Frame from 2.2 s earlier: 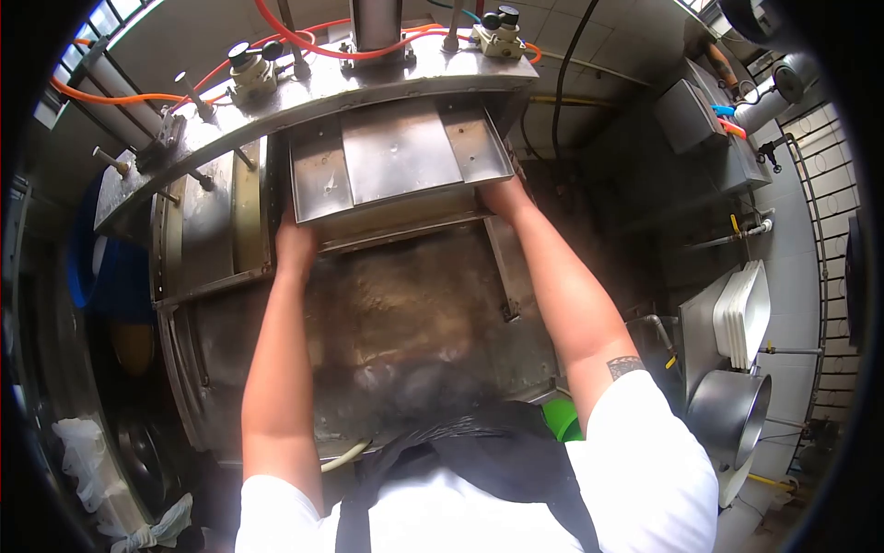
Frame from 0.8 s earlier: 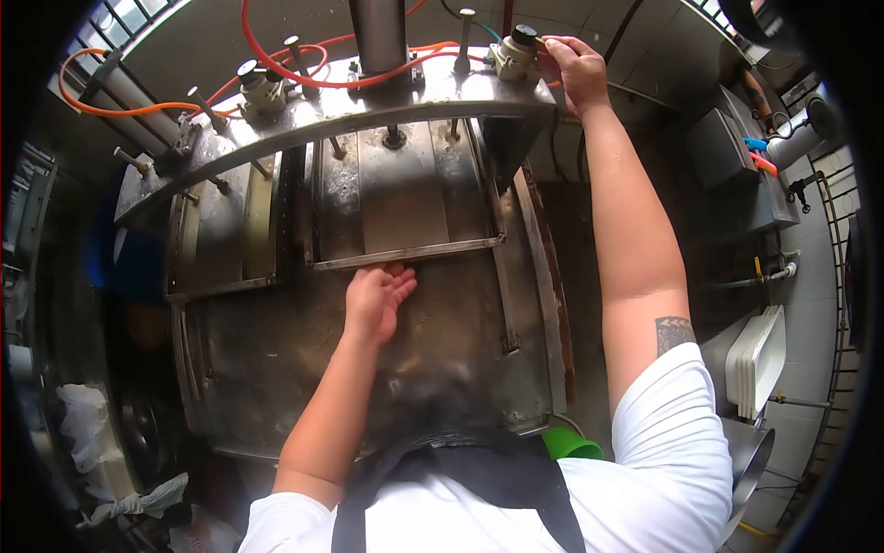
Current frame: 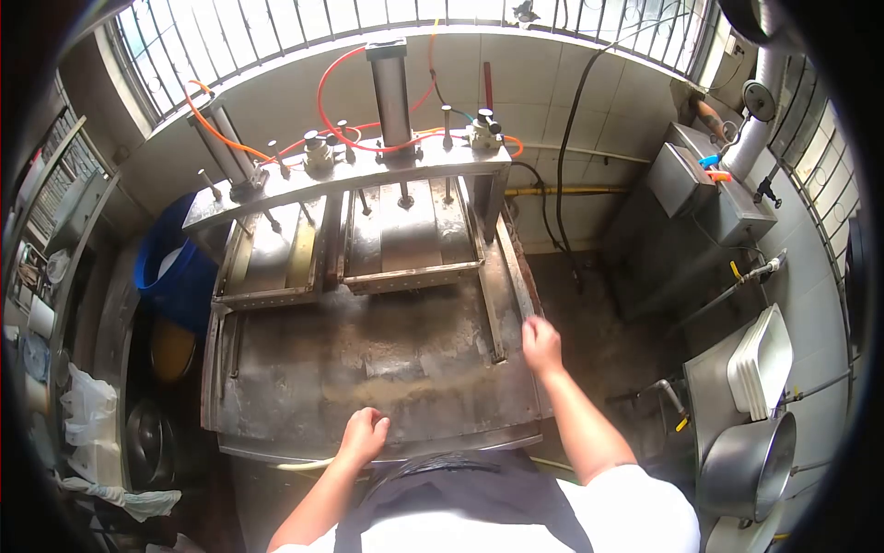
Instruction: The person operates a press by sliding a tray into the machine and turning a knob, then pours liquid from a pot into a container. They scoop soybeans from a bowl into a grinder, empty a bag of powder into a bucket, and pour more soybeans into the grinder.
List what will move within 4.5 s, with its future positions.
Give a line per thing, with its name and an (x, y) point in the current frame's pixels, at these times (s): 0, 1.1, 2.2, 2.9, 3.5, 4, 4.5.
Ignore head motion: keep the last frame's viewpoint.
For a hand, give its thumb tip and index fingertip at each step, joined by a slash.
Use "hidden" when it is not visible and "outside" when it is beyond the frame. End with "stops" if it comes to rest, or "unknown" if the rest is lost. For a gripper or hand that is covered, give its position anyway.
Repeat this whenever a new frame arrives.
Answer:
left hand: (385, 419)/(376, 415) (368, 383)/(366, 384) (389, 446)/(385, 445) (329, 506)/(328, 501) (240, 489)/(241, 487) (210, 459)/(212, 459) (219, 423)/(220, 421)
right hand: (526, 319)/(528, 315) (499, 114)/(506, 117) (482, 428)/(482, 423) (417, 468)/(423, 461) (283, 454)/(291, 451) (309, 148)/(317, 137) (258, 158)/(278, 151)

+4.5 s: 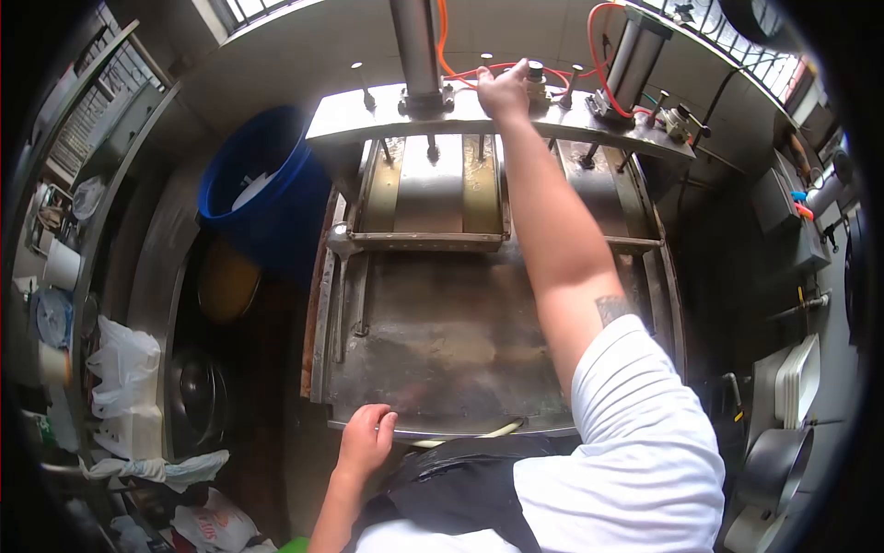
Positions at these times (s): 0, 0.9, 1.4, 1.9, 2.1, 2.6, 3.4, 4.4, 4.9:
rectangular metal tofu tray: (431, 200) (436, 193) (430, 189) (436, 210) (449, 245) (484, 311) (507, 320) (474, 373) (437, 356)
long metal ladle: (340, 274) (340, 274) (340, 274) (340, 274) (340, 274) (320, 281) (287, 338) stops
left hand: (391, 413)/(387, 409) (352, 510)/(352, 505) (346, 505)/(346, 501) (340, 511)/(339, 510) (338, 492)/(339, 492) (359, 323)/(338, 320) (351, 265)/(348, 266) (387, 467)/(378, 465) (355, 436)/(365, 438)
right hand: (490, 69)/(510, 69) (439, 188)/(428, 192) (441, 193)/(435, 197) (441, 248)/(437, 245) (483, 282)/(463, 289) (565, 373)/(559, 382) (598, 367)/(595, 369) (603, 373)/(610, 360) (503, 375)/(545, 359)

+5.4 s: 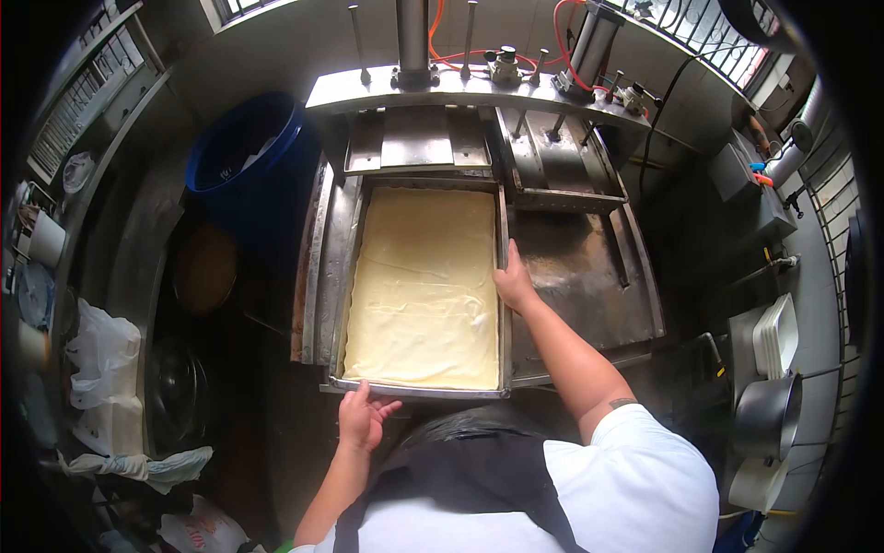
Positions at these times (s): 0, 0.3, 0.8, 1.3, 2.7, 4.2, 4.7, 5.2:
rectangular metal tofu tray: (423, 288) (426, 262) (422, 261) (421, 270) (420, 267) stops
left hand: (368, 378)/(376, 377) (375, 361)/(383, 363) (374, 360)/(383, 363) (375, 357)/(386, 359) (351, 359)/(324, 363) (351, 330)/(330, 330) stops
right hand: (498, 267)/(513, 237) (489, 240)/(504, 213) (482, 57)/(526, 52) (507, 46)/(505, 41) (497, 127)/(503, 120) (478, 50)/(488, 46) (487, 51)/(491, 53) (474, 50)/(486, 44)

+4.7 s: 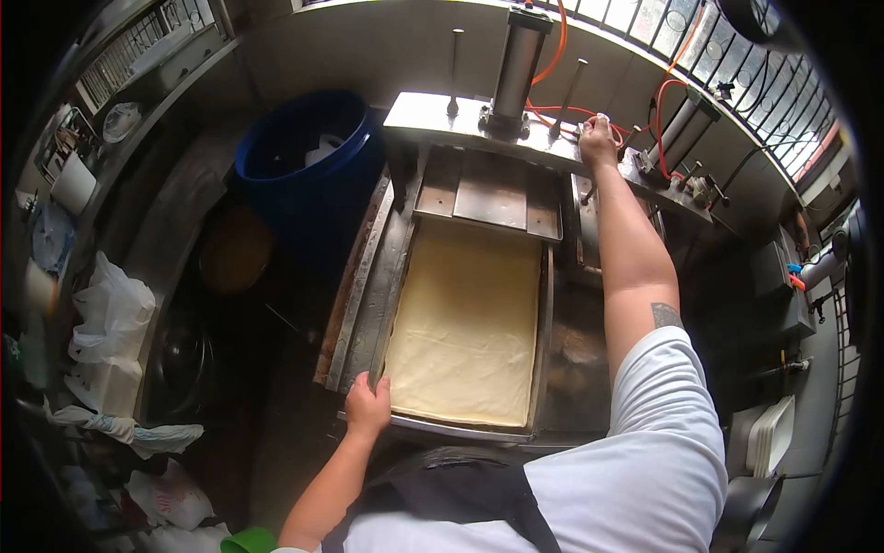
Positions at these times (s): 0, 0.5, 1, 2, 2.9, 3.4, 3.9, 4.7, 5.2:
rectangular metal tofu tray: (466, 328) (467, 328) (470, 326) (472, 330) (475, 252) (480, 223) stops
left hand: (385, 376)/(365, 370) (386, 376)/(366, 370) (389, 367)/(369, 361) (388, 323)/(388, 347) (425, 189)/(420, 193) (457, 246)/(455, 261) (406, 335)/(401, 345) (376, 457)/(364, 449) outside
right hand: (585, 118)/(588, 119) (573, 113)/(585, 108) (546, 321)/(556, 310) (544, 345)/(542, 348) (542, 199)/(544, 202) (579, 107)/(592, 105) (620, 132)/(624, 128) (453, 416)/(451, 378) (427, 423)/(426, 382)

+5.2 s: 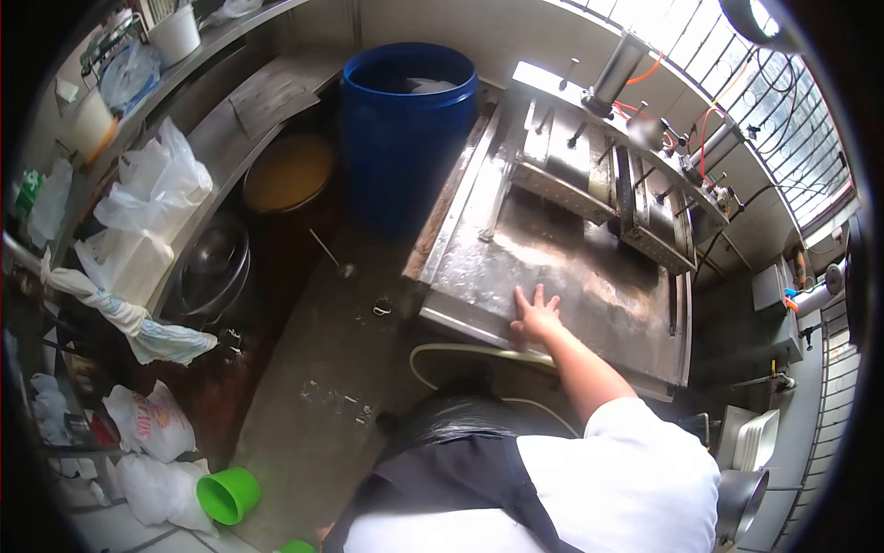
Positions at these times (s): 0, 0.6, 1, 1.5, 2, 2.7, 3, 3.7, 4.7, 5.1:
long metal ladle: (333, 256) (333, 256) (333, 256) (333, 256) (335, 260) (384, 221) (479, 313) (362, 544) outside outside
left hand: (333, 514)/(327, 520) (308, 404)/(306, 409) (264, 386)/(256, 390) (314, 254)/(308, 254) (316, 231)/(315, 232) (313, 239)/(311, 240) (331, 372)/(333, 362) (387, 373)/(390, 365) (546, 506)/(542, 494) outside
right hand: (515, 323)/(519, 285) (420, 299)/(422, 279) (410, 230)/(430, 211) (404, 228)/(424, 201) (411, 238)/(433, 211) (399, 226)/(420, 215) (333, 384)/(368, 377) outside outside outside

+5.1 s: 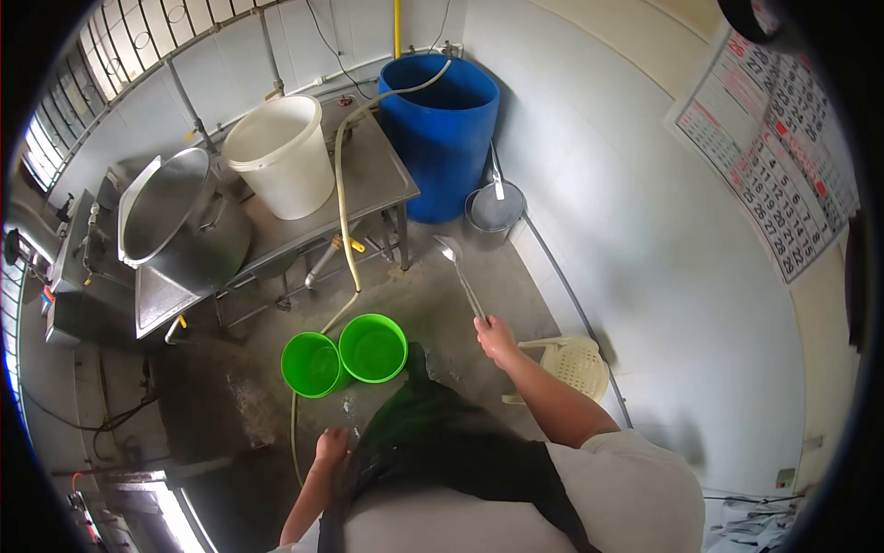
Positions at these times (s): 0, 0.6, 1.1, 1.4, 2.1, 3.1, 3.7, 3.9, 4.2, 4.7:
long metal ladle: (461, 276) (491, 229) (494, 170) (490, 158) hidden hidden hidden hidden hidden hidden
white plastic bucket: (282, 156) (282, 156) (282, 156) (282, 156) (282, 156) (282, 156) (286, 241) (379, 363) (492, 381) (602, 368)
long cream hose: (343, 207) (343, 207) (343, 207) (343, 207) (341, 125) (422, 120) stops
left hand: (347, 428)/(343, 433) (338, 340)/(336, 346) (389, 199)/(381, 201) (400, 186)/(389, 190) (392, 261)/(385, 273) (360, 262)/(364, 274) (308, 238)/(301, 249) (436, 341)/(432, 350) (522, 355)/(525, 362) (581, 342)/(588, 341)
right hand: (477, 316)/(482, 327) (508, 253)/(514, 256) (505, 184)/(507, 184) (511, 163)/(511, 163) (349, 100)/(349, 96) (377, 125)/(378, 126) (341, 125)/(343, 122) stops

